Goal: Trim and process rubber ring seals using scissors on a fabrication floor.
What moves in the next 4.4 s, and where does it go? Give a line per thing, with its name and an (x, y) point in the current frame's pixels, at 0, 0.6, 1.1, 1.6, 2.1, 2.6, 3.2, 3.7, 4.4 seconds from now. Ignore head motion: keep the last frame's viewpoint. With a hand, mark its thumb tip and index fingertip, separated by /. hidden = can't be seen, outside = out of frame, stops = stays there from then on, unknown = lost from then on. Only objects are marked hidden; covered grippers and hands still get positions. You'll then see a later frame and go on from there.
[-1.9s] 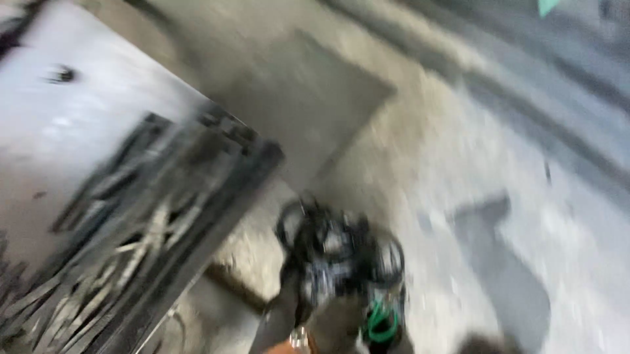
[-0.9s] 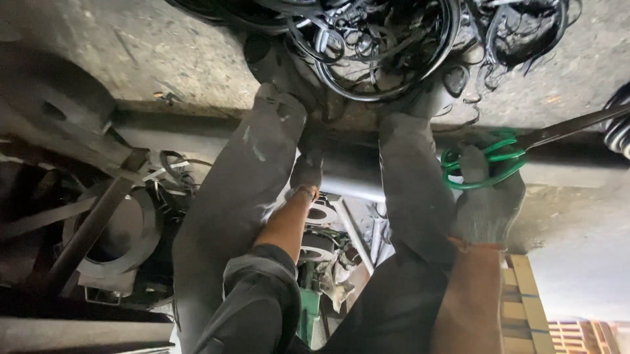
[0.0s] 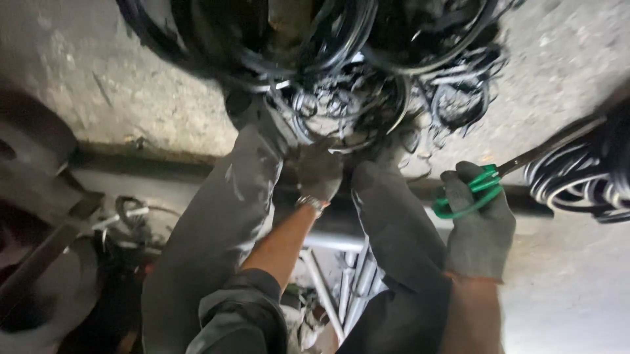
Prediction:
green-handled scissors: (499, 172) (566, 276) (514, 200) (479, 232) (431, 242) (425, 252) (399, 272) (401, 254) (380, 281)
black rubber ring seal: (429, 25) (381, 123) (398, 147) (421, 210) (404, 254) (378, 264) (309, 193) (332, 184) (333, 207)
left hand: (335, 157)/(329, 143) (377, 186)/(378, 181) (416, 174)/(398, 168) (412, 216)/(401, 208) (387, 199)/(392, 176) (374, 231)/(379, 219) (305, 160)/(317, 149) (332, 162)/(351, 154) (320, 163)/(341, 165)
right hand: (453, 184)/(460, 173) (516, 225)/(494, 212) (508, 214)/(486, 201) (473, 240)/(456, 234) (414, 261)/(417, 250) (402, 267)/(407, 273) (391, 287)/(407, 279) (393, 280)/(404, 272) (378, 305)/(392, 283)

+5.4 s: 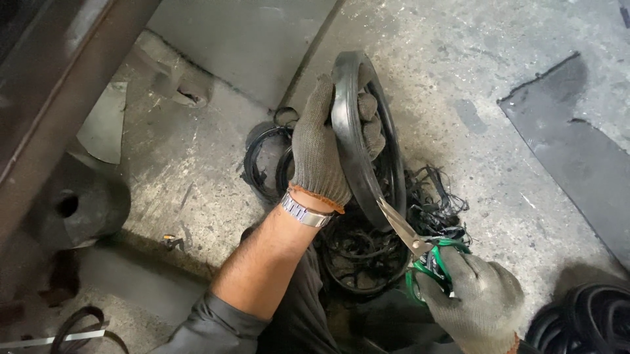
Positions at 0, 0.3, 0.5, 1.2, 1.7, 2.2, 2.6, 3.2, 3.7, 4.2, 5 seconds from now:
green-handled scissors: (418, 248) (415, 245) (415, 243) (424, 248) (435, 257) (432, 255) (427, 252) (422, 252) (412, 252) (405, 249) (407, 250)
black rubber ring seal: (366, 143) (364, 144) (364, 146) (367, 150) (380, 163) (380, 163) (369, 155) (374, 160) (358, 152) stops
left hand: (324, 80)/(366, 75) (326, 83)/(372, 78) (331, 86)/(371, 80) (335, 86)/(371, 81) (366, 90)/(404, 105) (368, 89)/(409, 99) (342, 78)/(388, 84) (353, 83)/(394, 95) (324, 78)/(365, 81) stops
right hand: (420, 273)/(439, 249) (412, 273)/(438, 250) (413, 272)/(439, 250) (426, 275)/(449, 242) (434, 277)/(461, 247) (431, 278)/(458, 248) (428, 277)/(453, 245) (421, 274)/(447, 249) (406, 278)/(430, 257) (397, 270)/(428, 253) (401, 273)/(425, 250)

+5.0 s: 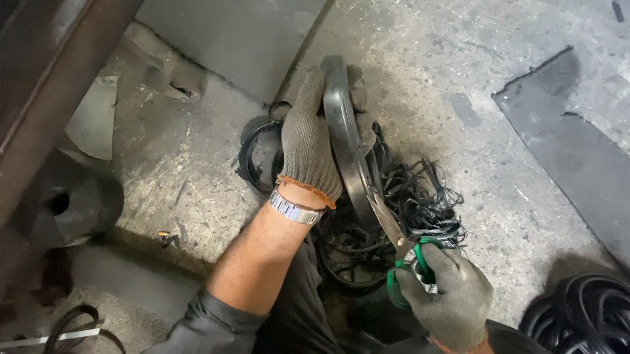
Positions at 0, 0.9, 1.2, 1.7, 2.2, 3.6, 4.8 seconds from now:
green-handled scissors: (403, 246) (401, 238) (405, 234) (412, 241) (405, 233) stops
black rubber ring seal: (350, 145) (353, 140) (364, 143) (364, 139) (358, 135) (372, 140) (375, 136)
left hand: (315, 71)/(359, 75) (324, 80)/(359, 76) (341, 91)/(372, 85) (339, 84)/(373, 87) (340, 89)/(371, 97) (378, 126)/(390, 109) (372, 119)/(390, 111)
right hand: (396, 270)/(421, 246) (392, 265)/(421, 249) (396, 262)/(427, 246) (402, 270)/(416, 247) (398, 261)/(425, 246) (403, 258)/(433, 253) (401, 258)/(426, 252)

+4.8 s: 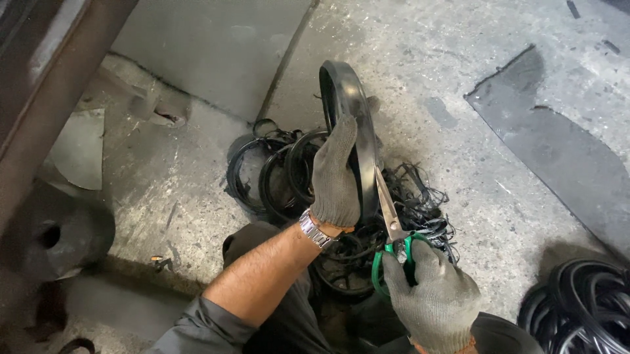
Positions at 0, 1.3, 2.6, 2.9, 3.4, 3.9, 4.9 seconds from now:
black rubber ring seal: (351, 141) (361, 155) (362, 148) (365, 137) (366, 149) (359, 142) (365, 170)
left hand: (346, 125)/(364, 116) (350, 126)/(359, 123) (346, 129)/(362, 118) (358, 141)/(362, 121) (351, 134)/(367, 126) (360, 143)/(364, 122) (357, 122)/(374, 121)

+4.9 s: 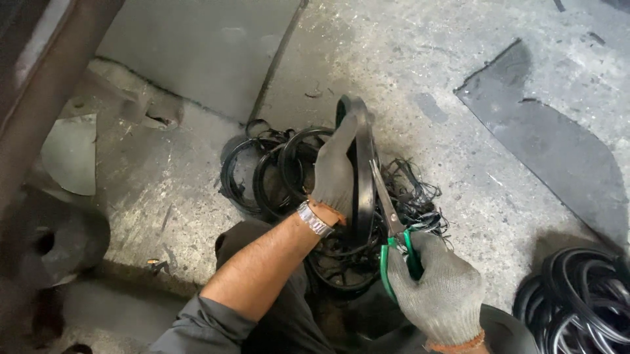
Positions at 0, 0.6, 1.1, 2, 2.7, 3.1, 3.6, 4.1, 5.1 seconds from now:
green-handled scissors: (395, 225) (381, 223) (383, 219) (399, 219) (380, 222) (399, 215) (412, 217) (393, 222) (382, 221)
black rubber ring seal: (358, 169) (347, 148) (355, 145) (371, 169) (338, 146) (367, 149) (386, 164) (354, 165) (345, 145)
left hand: (348, 121)/(366, 120) (328, 113)/(347, 116) (349, 124)/(350, 110) (359, 124)/(383, 120) (326, 111)/(351, 112) (358, 129)/(373, 120) (382, 160)/(394, 155) (354, 135)/(368, 133) (330, 111)/(352, 117)
right hand: (389, 247)/(407, 244) (372, 248)/(391, 248) (374, 245)/(393, 242) (393, 244)/(410, 236) (371, 249)/(387, 240) (391, 240)/(411, 230) (407, 240)/(423, 235) (386, 243)/(405, 241) (374, 248)/(390, 239)

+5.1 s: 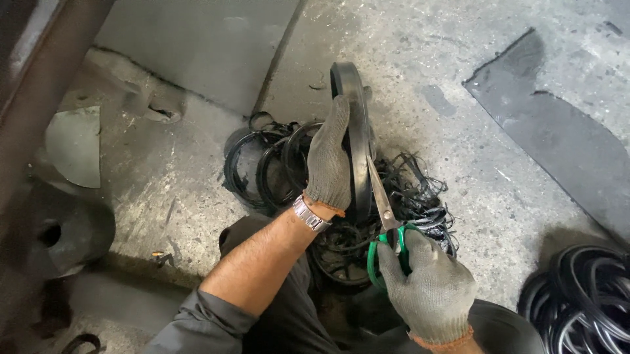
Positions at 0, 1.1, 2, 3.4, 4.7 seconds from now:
green-handled scissors: (389, 221) (426, 209) (394, 220) (395, 220) (402, 219)
black rubber ring seal: (352, 144) (396, 163) (355, 137) (355, 142) (367, 153)
left hand: (337, 109)/(360, 115) (396, 155)/(406, 148) (343, 102)/(364, 101) (342, 101)/(367, 105) (363, 115)/(384, 113)
right hand: (380, 248)/(396, 240) (417, 233)/(436, 227) (388, 246)/(405, 235) (385, 246)/(415, 236) (395, 243)/(418, 238)

